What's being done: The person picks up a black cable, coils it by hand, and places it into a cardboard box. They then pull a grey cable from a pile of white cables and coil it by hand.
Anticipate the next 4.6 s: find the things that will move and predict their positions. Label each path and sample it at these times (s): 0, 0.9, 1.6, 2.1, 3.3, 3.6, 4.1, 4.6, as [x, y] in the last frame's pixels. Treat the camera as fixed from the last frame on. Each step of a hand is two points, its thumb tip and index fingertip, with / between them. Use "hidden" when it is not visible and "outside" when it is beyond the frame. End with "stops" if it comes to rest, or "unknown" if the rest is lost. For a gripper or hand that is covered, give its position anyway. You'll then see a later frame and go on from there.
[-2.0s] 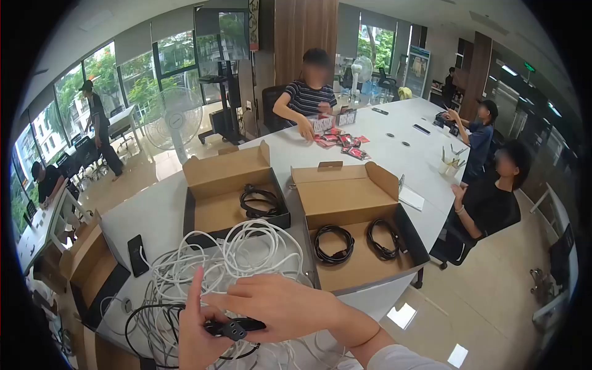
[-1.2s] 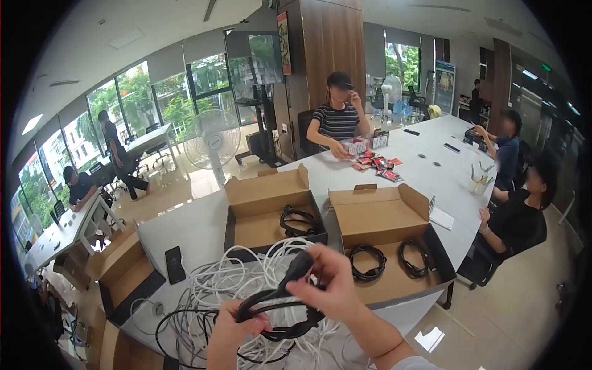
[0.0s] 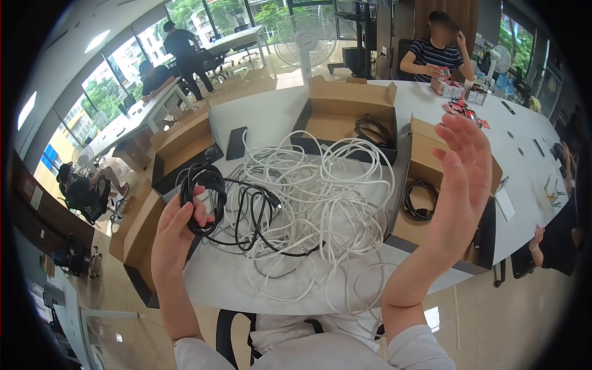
black power cable: [203, 199] [295, 126] [338, 122] [331, 128] stops
black power cable: [248, 217] [248, 217] [248, 217] [248, 217] [237, 209] [293, 185] [354, 175] [379, 153]
left hand: [190, 203]/[203, 190] [286, 117]/[300, 112] [338, 133]/[337, 126] [318, 133]/[319, 117] [200, 180]/[198, 176] [256, 170]/[262, 149] [366, 256]/[375, 241] [377, 206]/[358, 152]
right hand: [449, 154]/[461, 118] [524, 205]/[530, 168] [531, 193]/[532, 189] [502, 166]/[495, 158] [374, 203]/[377, 179] [319, 184]/[334, 132] [418, 133]/[403, 140] [407, 148]/[398, 140]

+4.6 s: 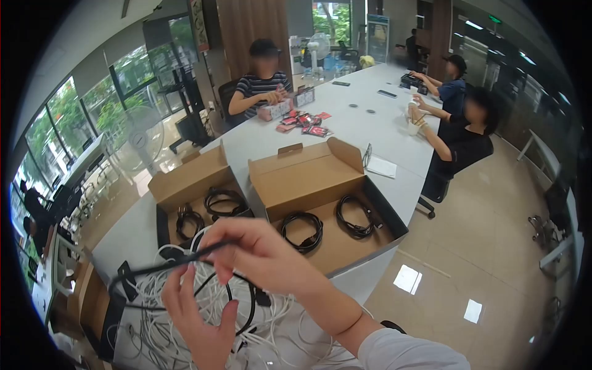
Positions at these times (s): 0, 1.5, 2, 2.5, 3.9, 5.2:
black power cable: [190, 282] [143, 308] [151, 311] [149, 296] [167, 319] [177, 277]
left hand: [237, 302]/[190, 271] [154, 310]/[151, 301] [122, 314]/[136, 303] [141, 303]/[135, 280] [174, 310]/[190, 303] [158, 343]/[144, 285]
right hand: [215, 252]/[203, 251] [177, 329]/[146, 286] [178, 296]/[160, 280] [186, 272]/[166, 260] [187, 309]/[172, 277] [233, 216]/[217, 230]

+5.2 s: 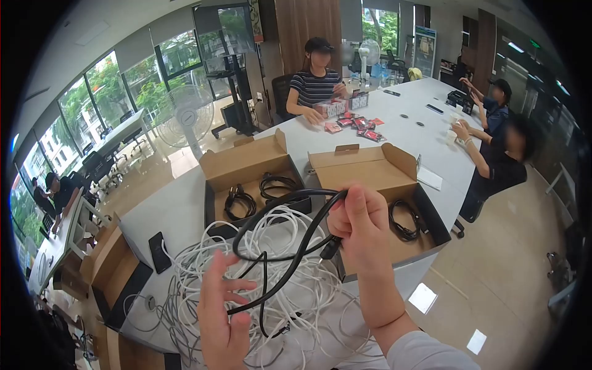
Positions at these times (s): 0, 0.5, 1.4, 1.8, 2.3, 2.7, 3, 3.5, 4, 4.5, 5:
black power cable: [282, 245] [257, 254] [272, 273] [250, 263] [173, 265] [154, 282] [170, 273] [221, 247] [246, 253] [255, 261] [254, 252]
left hand: [253, 320]/[223, 254] [227, 305]/[186, 261] [234, 318]/[260, 307] [184, 287]/[203, 300] [117, 308]/[138, 328] [109, 348]/[135, 362] [116, 321]/[129, 333] [163, 279]/[179, 298] [192, 278]/[207, 304] [199, 273]/[210, 298] [206, 261]/[222, 248]
right hand: [354, 189]/[329, 202] [309, 205]/[303, 220] [300, 210]/[291, 243] [269, 225]/[253, 234] [243, 293]/[235, 282] [232, 318]/[239, 315] [267, 270]/[258, 267] [282, 224]/[273, 198] [260, 240]/[267, 203] [280, 218]/[279, 203] [286, 204]/[269, 199]

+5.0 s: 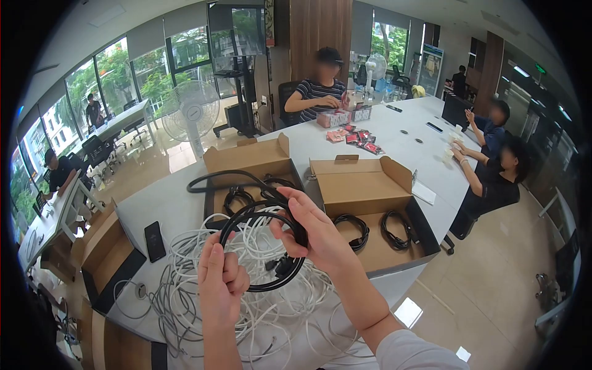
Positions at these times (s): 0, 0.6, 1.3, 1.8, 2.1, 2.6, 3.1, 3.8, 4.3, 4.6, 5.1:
black power cable: [261, 240] [259, 246] [238, 254] [240, 225] [261, 225] [268, 237] [270, 248] [268, 255] [257, 247] [187, 232] [187, 239]
left hand: [214, 246]/[230, 236] [217, 251]/[186, 215] [255, 278]/[249, 261] [161, 288]/[177, 302] [259, 301]/[250, 303] [271, 284]/[266, 254] [251, 258]/[252, 253] [222, 260]/[243, 280] [213, 259]/[227, 275] [141, 262]/[160, 275] [140, 269]/[156, 284]
right hand: [296, 199]/[278, 193] [276, 226]/[275, 203] [264, 251]/[261, 206] [276, 211]/[290, 200] [283, 200]/[284, 196] [283, 207]/[280, 201] [280, 220]/[275, 213] [271, 231]/[262, 225] [266, 237]/[259, 208] [270, 295]/[254, 263] [260, 266]/[263, 222]

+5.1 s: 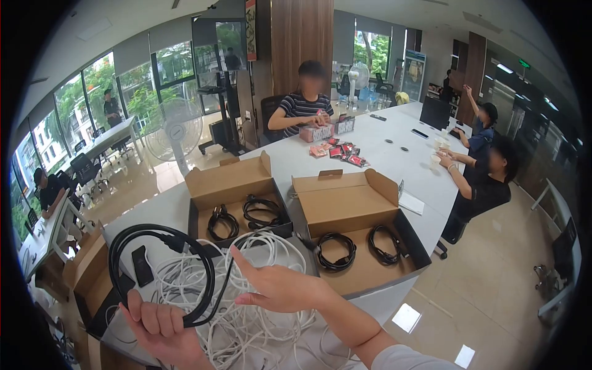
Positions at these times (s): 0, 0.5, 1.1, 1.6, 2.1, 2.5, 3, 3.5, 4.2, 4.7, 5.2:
black power cable: [165, 275] [161, 273] [172, 269] [194, 264] [211, 269] [219, 273] [226, 273] [228, 274] [229, 281] [210, 270] [212, 270]
left hand: [123, 306]/[139, 320] [122, 307]/[136, 322] [128, 299]/[144, 310] [151, 292]/[170, 309] [166, 291]/[187, 310] [174, 285]/[192, 303] [188, 291]/[208, 292] [212, 302]/[212, 296] [211, 314]/[222, 316] [198, 304]/[203, 295] [212, 302]/[203, 291]
right hand: [240, 298]/[241, 252] [227, 325]/[210, 291] [237, 257]/[233, 230] [239, 257]/[235, 234] [243, 253]/[244, 223] [248, 260]/[245, 211] [255, 258]/[242, 213] [255, 260]/[242, 216] [251, 264]/[239, 219] [317, 210]/[359, 174] [315, 202]/[307, 182]

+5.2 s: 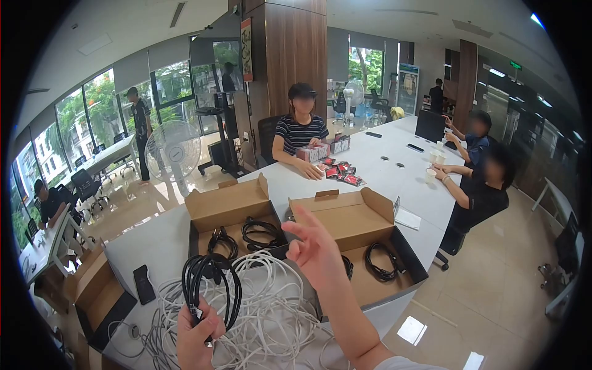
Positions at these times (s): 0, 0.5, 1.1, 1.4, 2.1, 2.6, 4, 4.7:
left hand: [212, 319]/[203, 309] [213, 323]/[201, 309] [211, 321]/[201, 312] [213, 320]/[204, 311] [213, 320]/[205, 310] [212, 319]/[206, 309] [213, 317]/[209, 306] [237, 317]/[216, 285]
right hand: [307, 227]/[299, 207] [299, 224]/[289, 220] [307, 226]/[301, 208] [304, 226]/[306, 208] [359, 252]/[406, 218] [349, 261]/[397, 224] [379, 308]/[373, 288] [228, 322]/[228, 313]

